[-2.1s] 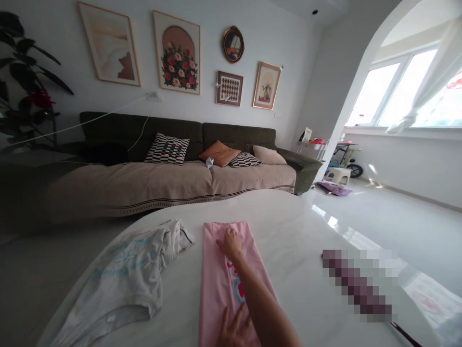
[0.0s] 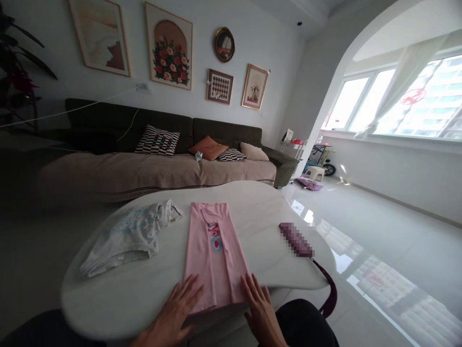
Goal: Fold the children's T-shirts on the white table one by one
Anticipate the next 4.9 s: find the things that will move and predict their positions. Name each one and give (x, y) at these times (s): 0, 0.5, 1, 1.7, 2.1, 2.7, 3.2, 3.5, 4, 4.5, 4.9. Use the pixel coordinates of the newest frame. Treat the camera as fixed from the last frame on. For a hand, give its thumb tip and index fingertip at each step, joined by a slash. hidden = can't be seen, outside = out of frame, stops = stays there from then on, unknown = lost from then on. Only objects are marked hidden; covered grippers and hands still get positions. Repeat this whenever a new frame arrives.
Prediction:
pink T-shirt: (214, 253) (212, 255) (210, 290) (210, 264) (209, 264) (206, 265) (206, 264) (207, 262) (201, 264) (203, 267) (205, 273)
left hand: (190, 324)/(206, 287) (186, 317)/(206, 304) unknown
right hand: (253, 314)/(241, 281) (254, 301)/(236, 282) (258, 307)/(257, 312) (227, 231)/(227, 234) (229, 230)/(230, 236) (214, 240)/(216, 229) (205, 250)/(211, 235) (225, 286)/(230, 266) (204, 282)/(209, 261) (203, 306)/(194, 283) (208, 278)/(204, 283)

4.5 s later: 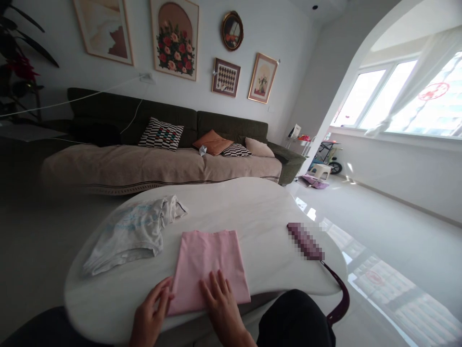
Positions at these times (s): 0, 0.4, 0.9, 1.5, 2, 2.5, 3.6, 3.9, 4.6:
pink T-shirt: (210, 268) (214, 275) (234, 233) (243, 235) (270, 207) (269, 208) (265, 194) stops
grey T-shirt with blue lettering: (131, 232) (131, 232) (131, 232) (131, 232) (131, 232) (131, 232) (194, 221) (229, 219) (235, 238)
left hand: (167, 291)/(170, 280) (166, 291)/(166, 279) (171, 293)/(174, 287) (185, 282)/(185, 274) unknown
right hand: (211, 308)/(201, 284) (217, 282)/(213, 287) (254, 241)/(252, 242) (222, 257)/(228, 243) (258, 213)/(260, 209) (256, 218)/(261, 213) (223, 175)/(224, 180) (257, 169)/(255, 167) (282, 192)/(282, 194)

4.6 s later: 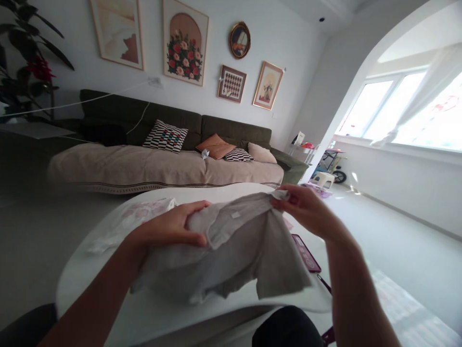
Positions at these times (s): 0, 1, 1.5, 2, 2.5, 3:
grey T-shirt with blue lettering: (227, 249) (212, 263) (213, 260) (231, 269) (215, 256) (216, 256)
left hand: (204, 227)/(209, 215) (178, 296)/(186, 276) (163, 324)/(181, 291) (176, 195)/(179, 190) (205, 232)/(204, 219) (201, 269)/(200, 249)
right hand: (274, 207)/(275, 208) (258, 312)/(247, 300) (275, 309)/(260, 283) (299, 214)/(294, 206) (235, 236)/(235, 224) (231, 262)/(234, 248)

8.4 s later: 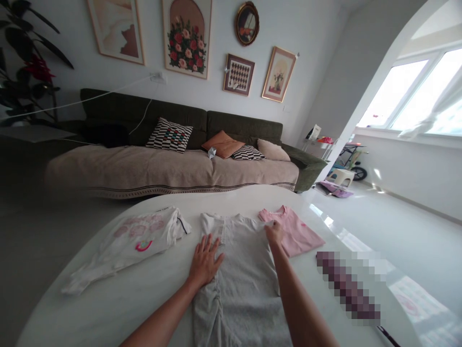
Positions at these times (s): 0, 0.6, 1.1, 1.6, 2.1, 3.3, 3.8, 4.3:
grey T-shirt with blue lettering: (240, 281) (234, 294) (234, 301) (230, 286) (223, 278) (231, 301) (230, 305) hidden
left hand: (222, 256)/(220, 239) (222, 255)/(219, 240) (221, 256)/(219, 240) (221, 255)/(219, 239) (222, 255)/(220, 241) (224, 257)/(222, 239) outside unknown
right hand: (261, 221)/(263, 217) (280, 297)/(283, 285) outside/(260, 341) (239, 270)/(238, 265) (235, 228)/(233, 228) outside/(263, 328) outside unknown

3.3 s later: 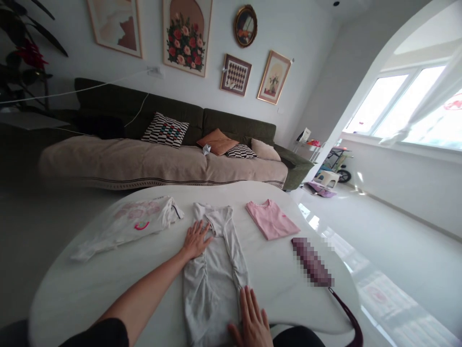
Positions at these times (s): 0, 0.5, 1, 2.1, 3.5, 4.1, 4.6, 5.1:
grey T-shirt with blue lettering: (215, 272) (212, 299) hidden (210, 269) (216, 306) (210, 294) (217, 297) (279, 285)
left hand: (212, 238)/(210, 224) outside/(216, 326) unknown
right hand: (234, 322)/(239, 291) (262, 344)/(243, 301) unknown

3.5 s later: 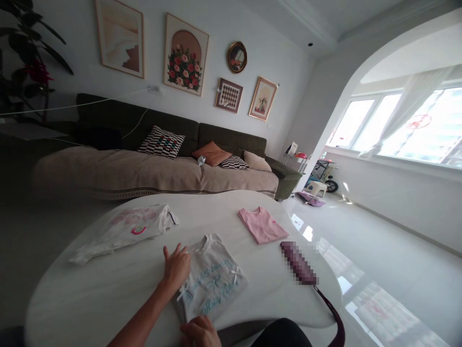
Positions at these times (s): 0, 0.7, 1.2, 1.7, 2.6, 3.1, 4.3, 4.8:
grey T-shirt with blue lettering: (209, 278) (204, 274) (211, 278) (259, 260) (268, 218) (262, 220) stops
white T-shirt with pink print: (124, 229) (124, 229) (124, 229) (124, 229) (124, 229) (125, 230) (197, 292) (304, 291)
left hand: (187, 262)/(194, 263) (185, 289)/(175, 269) unknown
right hand: (192, 333)/(186, 322) (223, 271)/(227, 259) (228, 292)/(232, 285) (272, 280)/(268, 269) (258, 233)/(259, 226) (242, 280)/(242, 269) (225, 264)/(228, 247) (318, 269)/(306, 253)

